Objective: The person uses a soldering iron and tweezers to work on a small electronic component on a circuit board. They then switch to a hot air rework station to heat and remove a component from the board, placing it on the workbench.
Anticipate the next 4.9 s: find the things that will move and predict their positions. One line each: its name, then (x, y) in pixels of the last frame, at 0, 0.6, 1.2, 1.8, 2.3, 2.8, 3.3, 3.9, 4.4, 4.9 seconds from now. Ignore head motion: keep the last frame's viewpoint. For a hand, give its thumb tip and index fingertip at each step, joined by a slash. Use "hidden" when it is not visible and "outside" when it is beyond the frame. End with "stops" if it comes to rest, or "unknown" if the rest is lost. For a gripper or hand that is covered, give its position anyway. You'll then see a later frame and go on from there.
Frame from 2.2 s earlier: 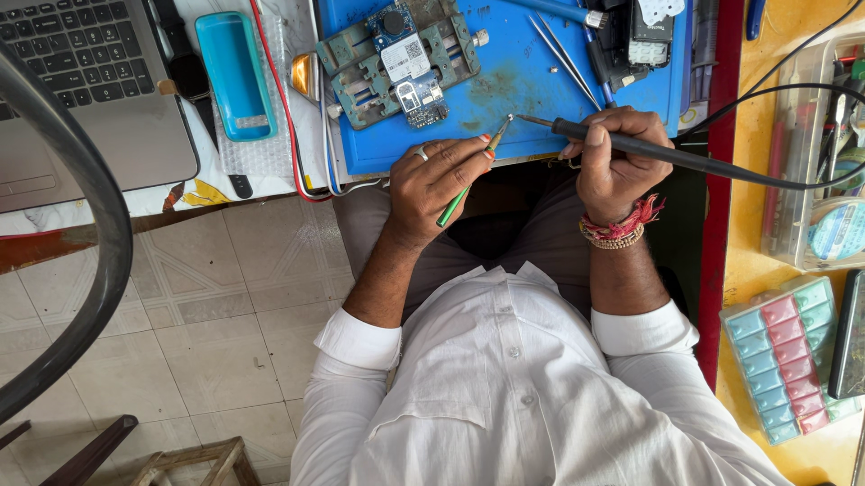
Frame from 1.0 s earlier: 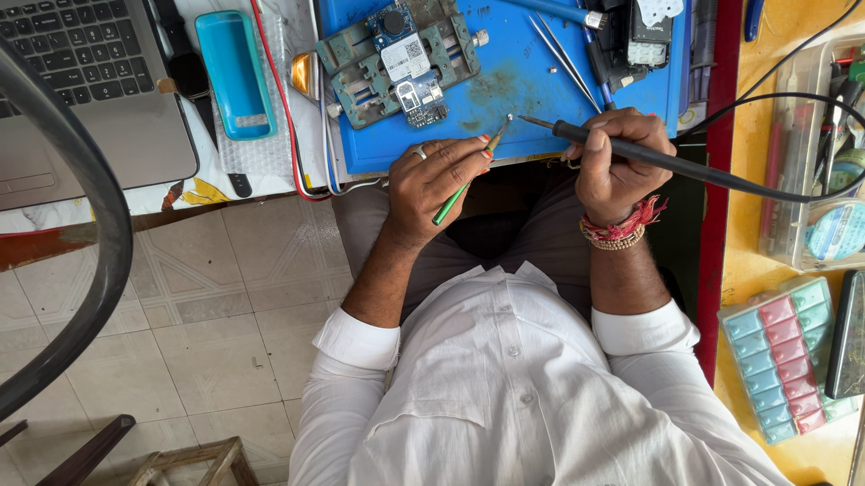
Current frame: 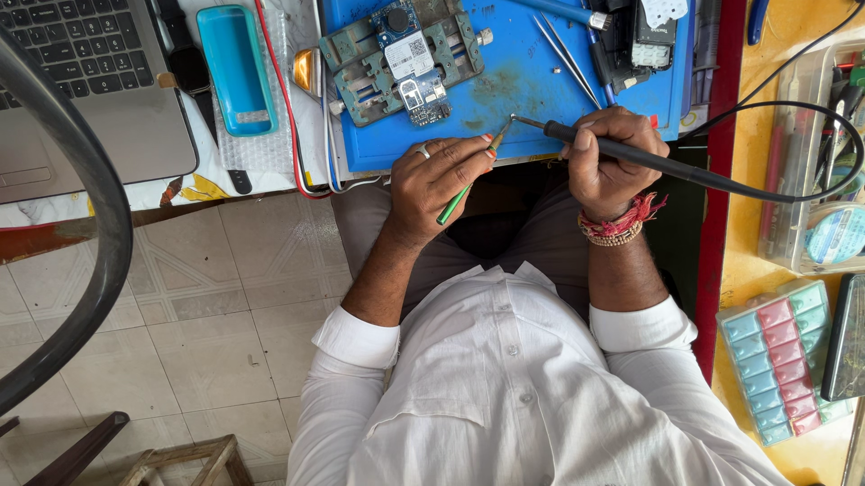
black soldering iron: (632, 154) (634, 154) (633, 155) (634, 154) (657, 146) (645, 152) (640, 153) (638, 155) (662, 150) (620, 177)
green-handled craft knife: (472, 174) (472, 174) (471, 175) (472, 175) (470, 173) (472, 170) (471, 171) (472, 172) (473, 171) (425, 183)
left hand: (492, 164)/(491, 159) (492, 164)/(491, 159) (491, 166)/(490, 160) (492, 165)/(491, 159) (489, 162)/(490, 157) (489, 159)/(489, 154) (491, 160)/(490, 153) (493, 161)/(492, 154) (491, 162)/(492, 155) (450, 170)/(441, 161)
right hand: (583, 122)/(596, 130) (584, 123)/(597, 130) (583, 124)/(597, 131) (586, 123)/(598, 128) (628, 125)/(630, 125) (601, 121)/(610, 126) (591, 121)/(600, 128) (592, 123)/(603, 129) (626, 124)/(632, 124) (588, 150)/(603, 142)

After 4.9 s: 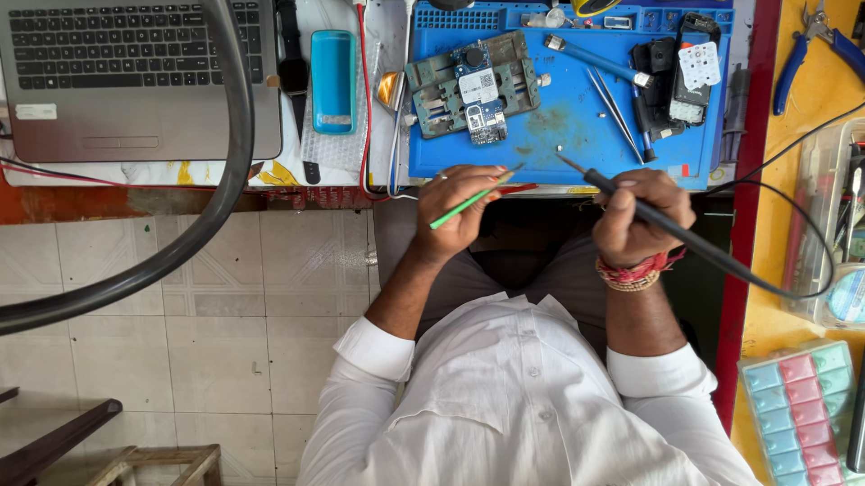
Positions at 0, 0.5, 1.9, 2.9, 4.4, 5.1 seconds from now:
black soldering iron: (649, 213) (604, 193) (574, 195) stops
green-handled craft knife: (476, 197) (446, 183) (447, 191) stops
left hand: (499, 189)/(493, 179) (468, 167)/(464, 158) (469, 172)/(464, 167) stops
right hand: (624, 186)/(636, 183) (570, 163)/(585, 162) (538, 163)/(556, 166) stops

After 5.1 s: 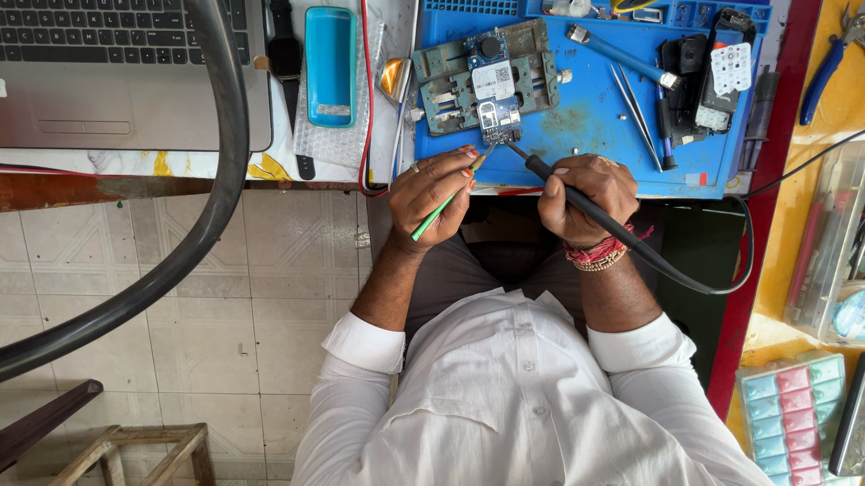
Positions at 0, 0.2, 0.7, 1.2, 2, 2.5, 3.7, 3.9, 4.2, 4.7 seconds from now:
black soldering iron: (588, 207) (587, 210) (577, 218) (571, 219) stops
right hand: (550, 168)/(568, 174) (552, 171)/(571, 176) (546, 178)/(564, 183) (540, 179)/(559, 185) stops

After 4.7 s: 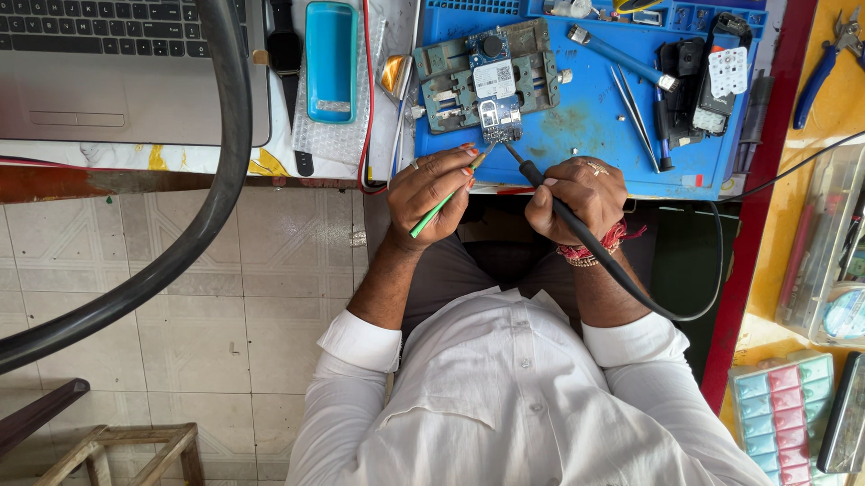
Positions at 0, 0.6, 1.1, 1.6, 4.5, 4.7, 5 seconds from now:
black soldering iron: (569, 219) (571, 219) (571, 218) (590, 219) hidden hidden hidden
green-handled craft knife: (450, 194) (451, 195) (450, 195) (445, 194) (458, 247) (457, 252) (473, 265)
left hand: (474, 177)/(470, 171) (473, 176)/(469, 170) (474, 175)/(470, 169) (471, 176)/(467, 170) (474, 238)/(470, 231) (475, 242)/(472, 234) (495, 259)/(486, 246)

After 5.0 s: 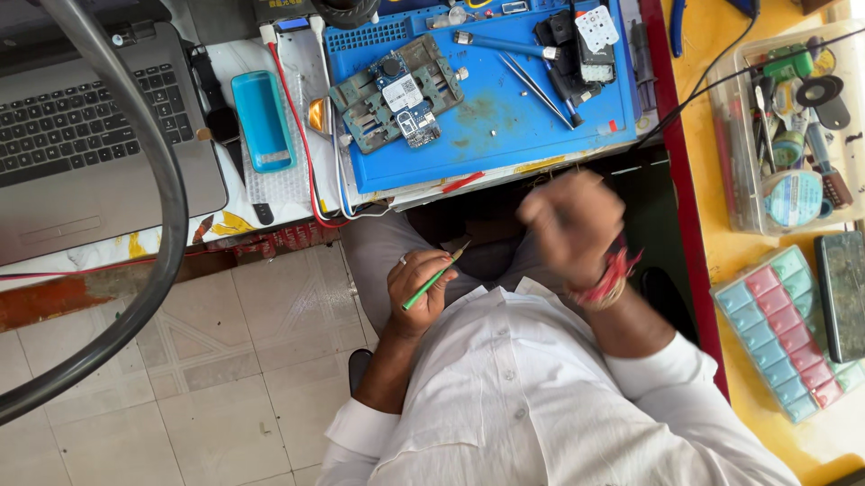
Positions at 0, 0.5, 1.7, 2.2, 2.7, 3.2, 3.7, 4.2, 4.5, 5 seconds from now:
green-handled craft knife: (435, 277) (508, 231) (515, 79) stops
metal clamp holder with circuit board: (396, 94) (396, 94) (396, 94) (396, 94) (396, 94) (403, 87) (420, 99) stops
left hand: (459, 268)/(446, 259) (503, 229)/(490, 225) (468, 235)/(458, 236) (470, 258)/(459, 261) (397, 158)/(338, 64) (405, 145)/(361, 39) (416, 152)/(378, 44) (456, 260)/(447, 248) (467, 275)/(458, 264) (464, 267)/(455, 259)
right hand: (529, 196)/(541, 196) (492, 263)/(486, 253) (549, 109)/(552, 112) (545, 154)/(543, 149) (515, 129)/(518, 125) (526, 125)/(528, 121) (526, 117)/(527, 114) (524, 117)/(520, 115) (507, 205)/(503, 205) (537, 221)/(536, 216)

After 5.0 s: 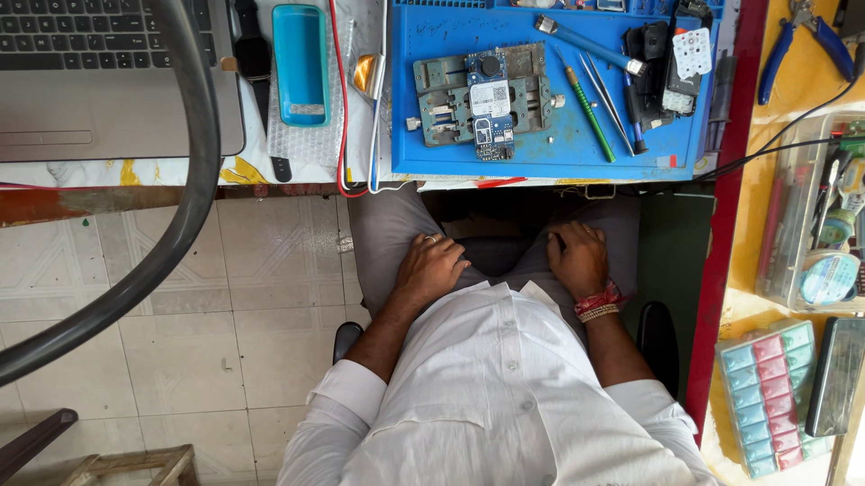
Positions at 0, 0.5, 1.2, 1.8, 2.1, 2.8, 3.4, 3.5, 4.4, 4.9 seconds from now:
metal tweezers: (607, 104) (607, 104) (607, 104) (683, 143) (675, 171) (626, 129) (636, 127) (644, 127) (573, 142) (589, 152)
left hand: (467, 265)/(460, 254) (470, 264)/(464, 252) (490, 270)/(489, 252) stops
right hand: (552, 237)/(552, 233) (558, 247)/(551, 244) (624, 113)/(629, 113) (684, 142)/(691, 150) (662, 163)/(675, 169) (625, 138)/(632, 133) (630, 132)/(647, 133) (633, 128)/(649, 130) (570, 135)/(567, 126) (588, 146)/(585, 137)

